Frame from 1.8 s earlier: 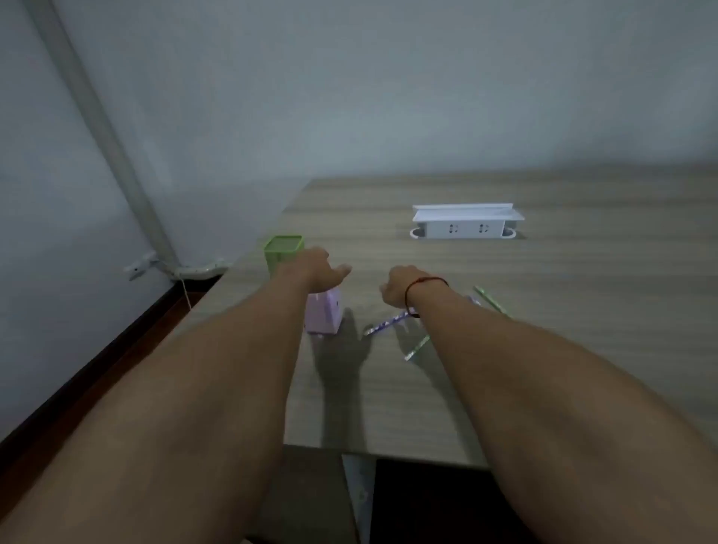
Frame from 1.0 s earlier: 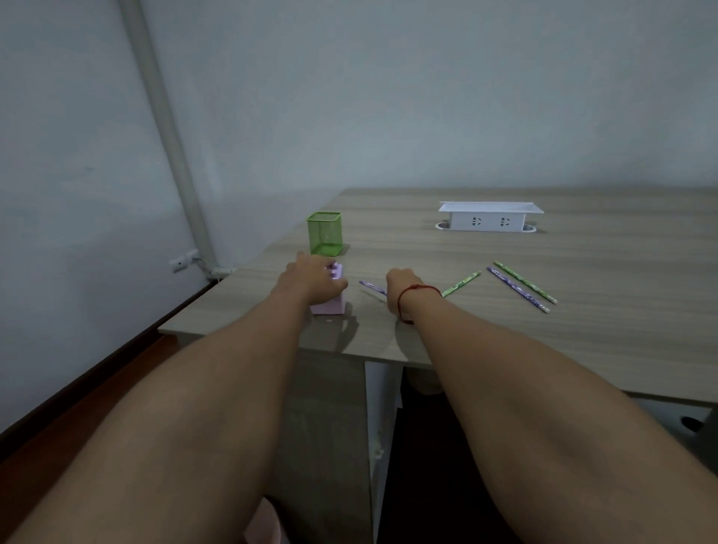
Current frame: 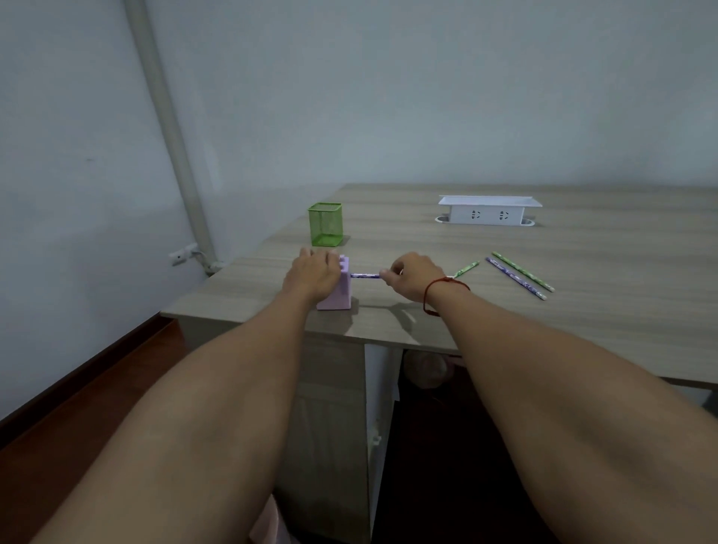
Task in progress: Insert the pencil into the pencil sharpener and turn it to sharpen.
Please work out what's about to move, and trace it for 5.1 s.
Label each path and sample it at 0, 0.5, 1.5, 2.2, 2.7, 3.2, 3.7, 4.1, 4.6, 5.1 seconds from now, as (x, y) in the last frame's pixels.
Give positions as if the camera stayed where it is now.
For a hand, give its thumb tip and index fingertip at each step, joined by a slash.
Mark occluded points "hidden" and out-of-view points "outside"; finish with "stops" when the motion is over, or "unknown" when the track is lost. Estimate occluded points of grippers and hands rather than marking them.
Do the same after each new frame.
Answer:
pink hand-crank pencil sharpener: (337, 286) (342, 289) (364, 289) (352, 289) (352, 286) (357, 285) (358, 279) (351, 287) (357, 280) (357, 278)
purple patterned pencil: (384, 275) (383, 278) (394, 278) (416, 270) stops
left hand: (329, 254)/(332, 265) (331, 255)/(335, 267) (356, 253)/(359, 269) (328, 301)/(329, 311) (333, 294)/(329, 298) (327, 269)/(327, 270) (329, 266)/(336, 262) (328, 305)/(325, 310) (323, 269)/(323, 271) (326, 257)/(331, 253)
right hand: (382, 269)/(390, 283) (385, 270)/(389, 286) (393, 272)/(401, 283) (339, 302)/(346, 264) (338, 284)/(345, 263) (342, 283)/(347, 262) (344, 277)/(350, 257) (333, 285)/(341, 257) (338, 281)/(346, 255) (341, 276)/(349, 254)

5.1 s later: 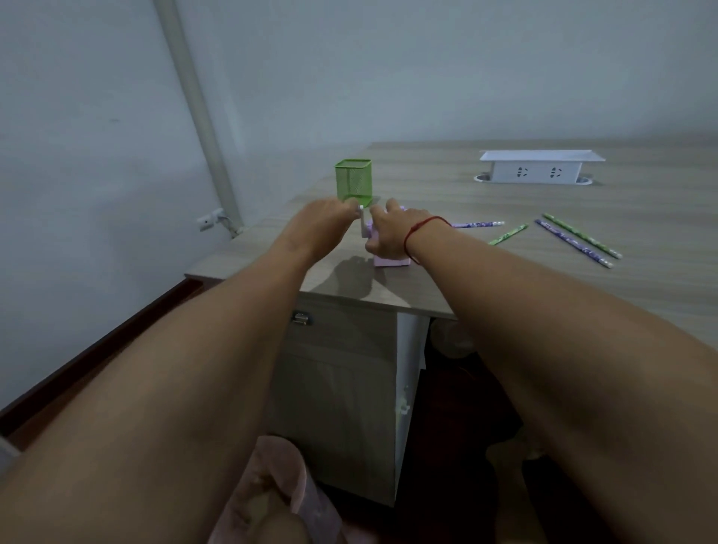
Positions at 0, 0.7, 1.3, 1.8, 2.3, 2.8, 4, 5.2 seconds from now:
left hand: (351, 215)/(357, 210) (354, 265)/(350, 267) (343, 230)/(342, 233) (347, 203)/(349, 202) (354, 243)/(346, 244) (357, 258)/(349, 264) (350, 260)/(344, 266) (354, 255)/(347, 258)

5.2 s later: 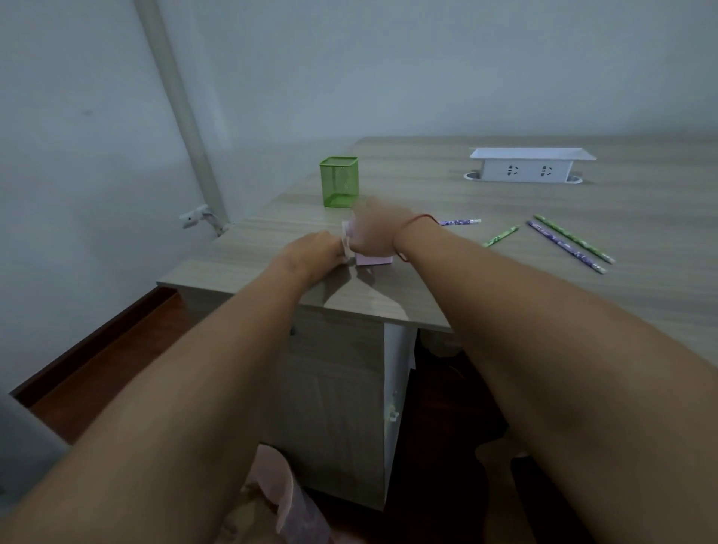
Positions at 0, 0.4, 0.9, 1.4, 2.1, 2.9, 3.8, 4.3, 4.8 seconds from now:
left hand: (346, 253)/(339, 256) (348, 253)/(340, 259) (346, 257)/(340, 262) (345, 213)/(343, 214) (339, 230)/(347, 223) (341, 257)/(335, 261) (348, 195)/(342, 199) (341, 229)/(335, 231) (336, 250)/(331, 254)
right hand: (349, 234)/(361, 209) (357, 235)/(363, 214) (356, 230)/(362, 218) (360, 225)/(363, 213) (356, 227)/(364, 218) (349, 223)/(356, 215) (361, 217)/(369, 211) (354, 223)/(367, 218) (353, 221)/(363, 214)

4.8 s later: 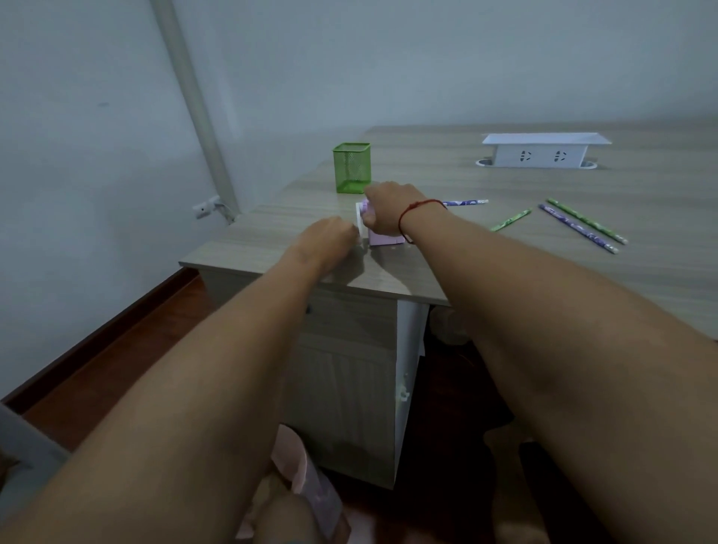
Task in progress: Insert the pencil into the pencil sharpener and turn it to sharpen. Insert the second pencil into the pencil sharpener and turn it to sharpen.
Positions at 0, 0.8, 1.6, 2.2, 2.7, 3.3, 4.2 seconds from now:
pink hand-crank pencil sharpener: (383, 221) (400, 218) (380, 225) (378, 218) (387, 219) (386, 219) (394, 218)
purple patterned pencil: (449, 203) (449, 203) (449, 203) (449, 203) (437, 200) (434, 198) (491, 204)
left hand: (349, 237)/(344, 241) (361, 179)/(366, 180) (347, 223)/(345, 223) (351, 237)/(347, 236) (356, 231)/(352, 240) (387, 189)/(388, 206) (392, 187)/(394, 195)
right hand: (366, 208)/(375, 202) (381, 205)/(386, 195) (365, 213)/(369, 205) (361, 209)/(368, 199) (425, 207)/(416, 203) (422, 204)/(408, 204) (494, 211)/(486, 209)

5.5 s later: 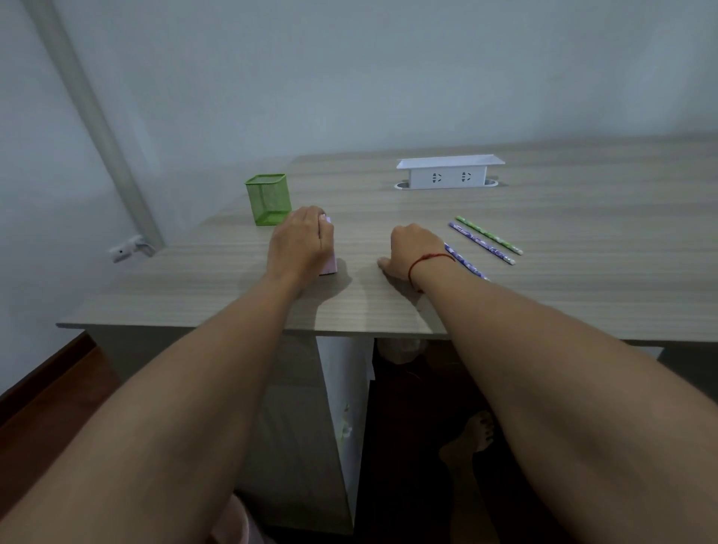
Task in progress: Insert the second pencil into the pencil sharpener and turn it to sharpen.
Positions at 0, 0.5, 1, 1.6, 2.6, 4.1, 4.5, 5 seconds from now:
pink hand-crank pencil sharpener: (326, 249) (317, 249) (318, 248) (318, 245) (303, 252) (308, 249) (294, 255) (297, 255)
green patterned pencil: hidden (378, 237) (384, 237) (355, 232) (362, 228) stops
left hand: (320, 215)/(320, 223) (314, 218)/(319, 234) (313, 217)/(321, 233) (308, 220)/(313, 229) (275, 269)/(280, 276) (265, 229)/(275, 224) (260, 267)/(262, 268) (272, 264)/(270, 269)
right hand: (387, 252)/(400, 244) (404, 234)/(392, 227) (409, 230)/(392, 227) (372, 225)/(363, 230) (298, 254)/(285, 219) (286, 231)/(299, 223) (278, 235)/(289, 228) (277, 233)/(289, 223)

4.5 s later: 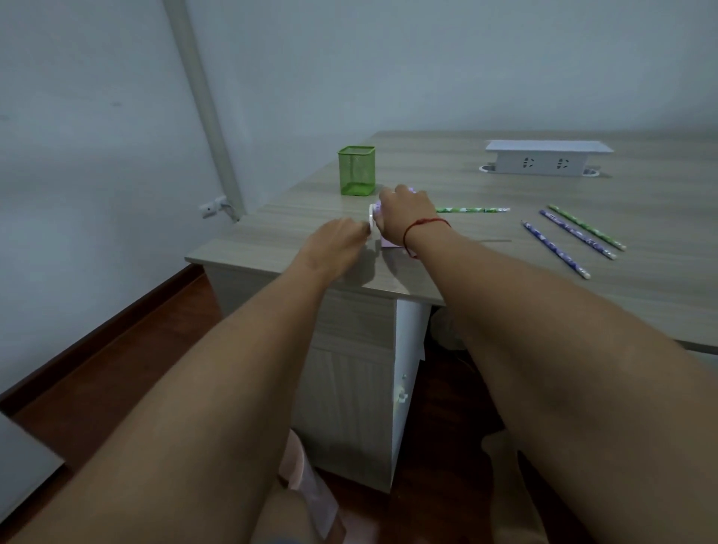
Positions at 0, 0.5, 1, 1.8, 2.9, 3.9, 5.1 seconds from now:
left hand: (361, 230)/(361, 232) (368, 229)/(363, 234) (363, 186)/(368, 187) (368, 223)/(365, 230) (360, 193)/(366, 193) (370, 202)/(375, 200) (361, 218)/(357, 218)

